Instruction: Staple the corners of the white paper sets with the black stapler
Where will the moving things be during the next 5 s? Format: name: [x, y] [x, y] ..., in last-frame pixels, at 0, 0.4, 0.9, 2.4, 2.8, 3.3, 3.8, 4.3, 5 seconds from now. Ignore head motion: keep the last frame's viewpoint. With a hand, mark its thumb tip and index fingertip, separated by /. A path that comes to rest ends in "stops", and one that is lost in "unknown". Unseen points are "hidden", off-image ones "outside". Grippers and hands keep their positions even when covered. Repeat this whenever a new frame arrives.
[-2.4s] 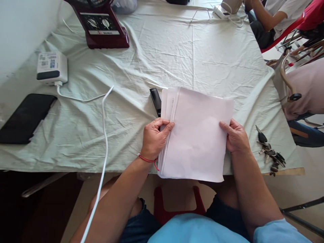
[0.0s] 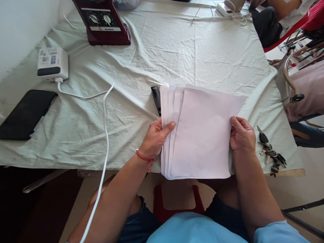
left hand: [180, 122]/[179, 119] [181, 122]/[180, 119] [181, 121]/[180, 118] [178, 118]/[177, 117] [175, 116]/[176, 117] [173, 116]/[172, 124] [171, 114]/[173, 124] [176, 118]/[178, 118] [177, 118]/[177, 115]
right hand: [231, 117]/[234, 119] [230, 118]/[233, 120] [227, 119]/[231, 120] [219, 123]/[222, 121] stops

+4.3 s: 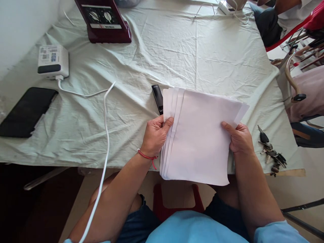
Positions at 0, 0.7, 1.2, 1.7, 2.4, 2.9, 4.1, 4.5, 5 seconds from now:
stack of white paper sheets: [199, 136] [200, 137] [199, 137] [200, 138] [200, 139] [200, 139] [194, 132] [175, 99] [184, 93]
left hand: [177, 116]/[179, 116] [177, 117]/[178, 114] [179, 118]/[180, 114] [178, 117]/[181, 113] [172, 119]/[171, 116] [181, 118]/[186, 114] [173, 114]/[176, 108] [143, 102]/[140, 99] [152, 104]/[143, 98]
right hand: [221, 122]/[223, 120] [222, 122]/[224, 120] [225, 121]/[225, 116] [224, 120]/[223, 116] [223, 119]/[223, 116] [223, 119]/[223, 116] [220, 122]/[214, 121] [257, 144]/[215, 118] [210, 128]/[213, 121]

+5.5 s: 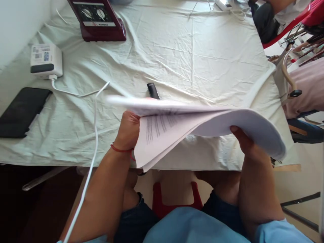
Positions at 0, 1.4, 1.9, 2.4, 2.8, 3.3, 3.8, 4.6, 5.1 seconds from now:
stack of white paper sheets: [195, 123] [197, 113] [207, 118] [198, 125] [194, 154] [194, 142] stops
left hand: [158, 113]/[155, 102] [168, 121]/[164, 131] [164, 125]/[161, 119] [167, 129]/[165, 135] [171, 145]/[158, 152] [160, 121]/[159, 121] [155, 116]/[153, 111] [151, 114]/[146, 100] [149, 112]/[158, 99]
right hand: [229, 130]/[231, 130] [224, 120]/[222, 117] [226, 127]/[228, 116] [243, 117]/[234, 115] [237, 148]/[216, 131] [214, 132]/[213, 135] [210, 130]/[211, 132] [210, 129]/[212, 130] [211, 128]/[213, 130]

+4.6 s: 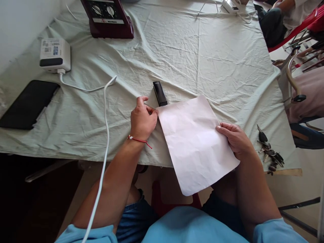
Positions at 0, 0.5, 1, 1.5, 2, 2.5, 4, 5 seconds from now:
stack of white paper sheets: [197, 143] [198, 141] [198, 138] [211, 109] [190, 115] [194, 117] [199, 111] [199, 109]
left hand: [156, 112]/[151, 98] [154, 110]/[163, 97] [155, 111]/[163, 98] [157, 105]/[157, 98] [169, 110]/[164, 121] [173, 113]/[169, 120] [175, 111]/[176, 118] [173, 113]/[164, 110]
right hand: [214, 130]/[215, 131] [214, 129]/[216, 131] [213, 128]/[211, 128] [230, 117]/[229, 115] [212, 115]/[211, 114] [213, 112]/[213, 108] [222, 111]/[224, 108] [223, 111]/[226, 108]

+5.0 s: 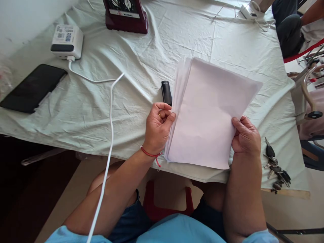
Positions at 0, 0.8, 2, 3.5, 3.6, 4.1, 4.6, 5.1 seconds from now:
left hand: [179, 114]/[169, 110] [181, 116]/[180, 119] [184, 114]/[175, 107] [193, 123]/[190, 125] [193, 123]/[191, 125] [195, 128]/[192, 127] [195, 124]/[192, 129] [193, 123]/[189, 131]

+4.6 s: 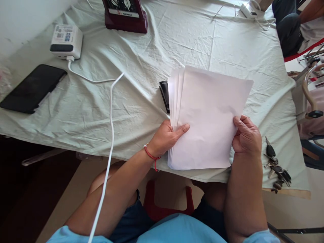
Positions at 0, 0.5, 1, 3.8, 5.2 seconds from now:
stack of white paper sheets: [206, 119] [204, 119] [184, 98] [203, 135] [208, 140]
left hand: [195, 124]/[192, 129] [193, 123]/[189, 131] [170, 102]/[169, 103] [177, 132]/[165, 138] [178, 121]/[172, 125]
right hand: [234, 117]/[236, 117] [233, 117]/[234, 117] [242, 119]/[226, 122] [239, 128]/[240, 121] [232, 131]/[227, 134]

